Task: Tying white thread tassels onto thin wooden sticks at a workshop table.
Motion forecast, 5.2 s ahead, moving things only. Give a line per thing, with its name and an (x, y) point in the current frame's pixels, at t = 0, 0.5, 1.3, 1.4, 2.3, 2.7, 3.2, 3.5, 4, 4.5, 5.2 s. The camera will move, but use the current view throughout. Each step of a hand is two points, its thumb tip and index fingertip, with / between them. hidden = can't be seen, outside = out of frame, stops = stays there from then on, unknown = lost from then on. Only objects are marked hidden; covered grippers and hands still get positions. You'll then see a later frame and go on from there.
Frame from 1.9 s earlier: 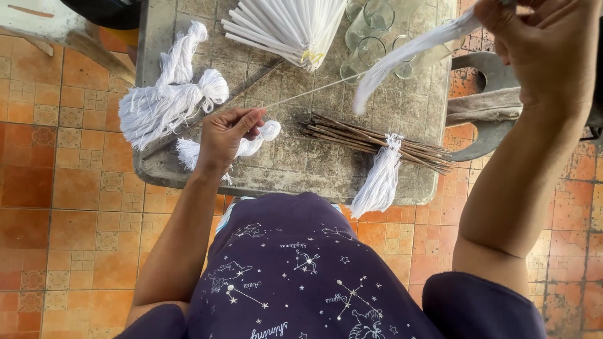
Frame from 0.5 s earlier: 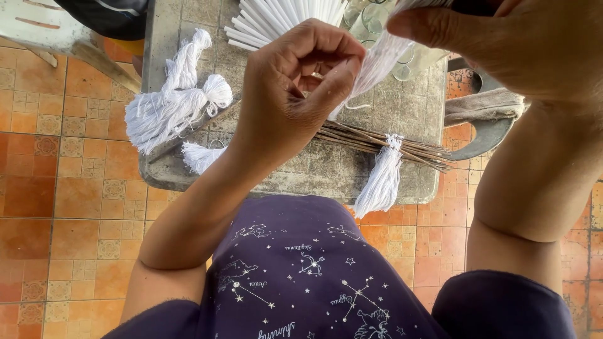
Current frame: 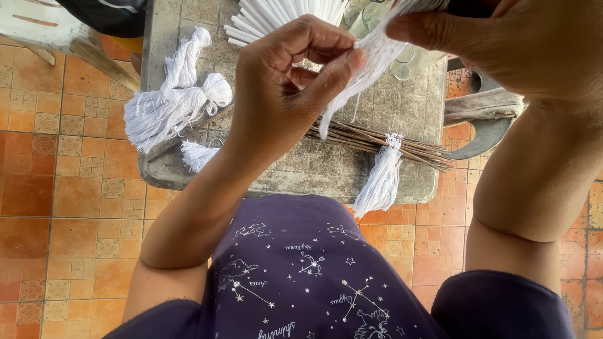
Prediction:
wooden stick with looped white threads: (386, 33) (378, 18) (382, 18) (382, 19) (376, 20) (371, 22) (360, 26) (356, 31) (355, 30) (370, 26) (380, 23)
left hand: (358, 55)/(350, 59) (358, 68)/(352, 67) (341, 53)/(338, 60) (340, 60)/(346, 52) (353, 65)/(345, 46) (355, 65)/(348, 57) (351, 72)/(349, 54) (362, 67)/(339, 79) (347, 62)/(331, 79) (363, 73)/(359, 58) (345, 65)/(346, 63)

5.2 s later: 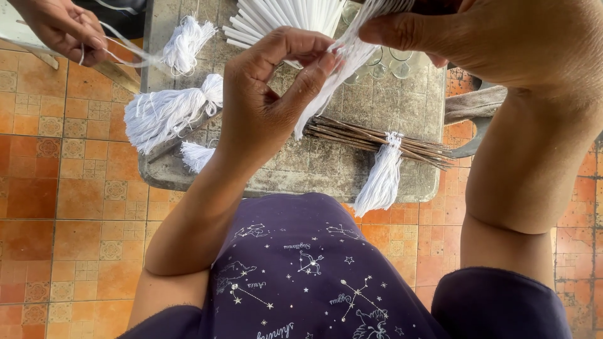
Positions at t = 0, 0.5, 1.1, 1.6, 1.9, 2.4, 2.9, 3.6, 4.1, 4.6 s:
wooden stick with looped white threads: (366, 17) (357, 28) (354, 30) (351, 28) (352, 24) (352, 25) (348, 28) (348, 34) (366, 22) (336, 28)
left hand: (331, 60)/(332, 58) (327, 63)/(337, 56) (332, 68)/(329, 72) (329, 67)/(327, 73) (317, 62)/(320, 61) (333, 64)/(336, 65) (341, 77)/(337, 48) (333, 70)/(326, 82) (334, 68)/(331, 48) (309, 50)/(313, 52)
right hand: (362, 30)/(426, 46) (364, 26)/(401, 41) (361, 32)/(397, 50) (357, 38)/(407, 61) (357, 40)/(406, 62) (346, 42)/(392, 65) (345, 44)/(397, 71) (366, 48)/(404, 57) (354, 51)/(391, 53) (322, 57)/(320, 34)

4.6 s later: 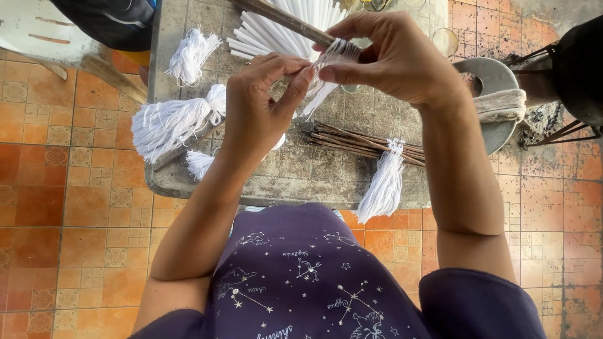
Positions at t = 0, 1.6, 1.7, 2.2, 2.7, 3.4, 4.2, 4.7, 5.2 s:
wooden stick with looped white threads: (335, 49) (353, 50) (350, 48) (351, 48) (354, 38) (356, 35) (340, 31) (347, 60) (359, 31)
single white thread strand: hidden hidden outside (155, 12) hidden hidden hidden hidden hidden
right hand: (323, 75)/(320, 53) (376, 90)/(376, 86) (371, 85)/(371, 79) (349, 71)/(349, 48) (342, 67)/(356, 59) (340, 57)/(376, 55) (323, 55)/(378, 70) (350, 28)/(421, 40) (344, 52)/(330, 27)

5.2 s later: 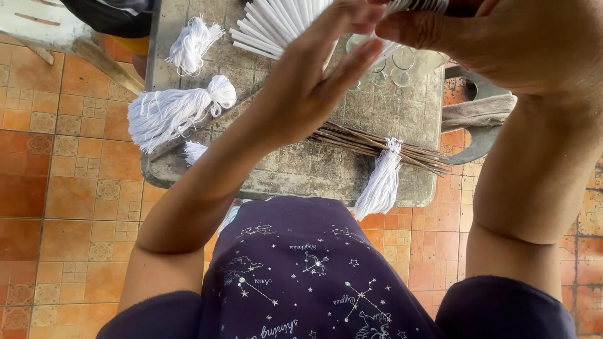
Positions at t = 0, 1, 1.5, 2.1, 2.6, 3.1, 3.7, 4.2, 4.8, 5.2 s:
wooden stick with looped white threads: (400, 8) (407, 44) (403, 30) (406, 24) (406, 25) (400, 24) (388, 23) (362, 62) (349, 102) (401, 73)
single white thread strand: hidden hidden (319, 141) (308, 167) stops
left hand: (375, 50)/(384, 7) (277, 109)/(275, 124) (304, 137)/(310, 145) (379, 85)/(374, 32) (369, 79)/(370, 74) (359, 83)/(378, 49) (340, 65)/(348, 80) (289, 31)/(332, 39) (372, 131)/(367, 79) (374, 120)/(373, 104)
right hand: (383, 28)/(370, 3) (427, 18)/(440, 6) (424, 7)/(478, 29) (391, 51)/(400, 44) (393, 42)/(408, 24) (380, 47)/(374, 23) (382, 38)/(410, 54) (376, 107)/(356, 54) (366, 118)/(370, 117) (386, 98)/(401, 106)

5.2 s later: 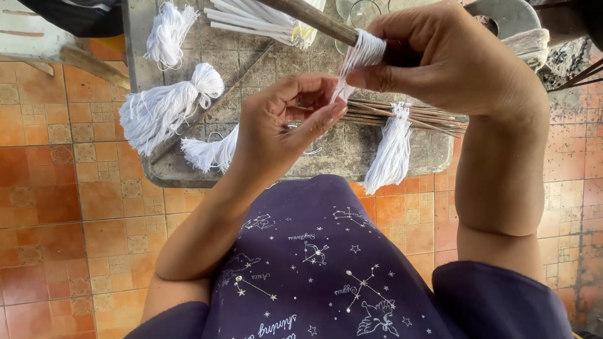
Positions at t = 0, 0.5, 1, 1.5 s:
wooden stick with looped white threads: (363, 45) (359, 39) (356, 29) (346, 38)
left hand: (340, 109)/(336, 89) (342, 92)/(338, 67) (311, 81)/(303, 85) (335, 85)/(323, 88)
right hand: (349, 81)/(369, 87) (340, 72)/(340, 79) (354, 56)/(387, 76) (342, 64)/(387, 81)

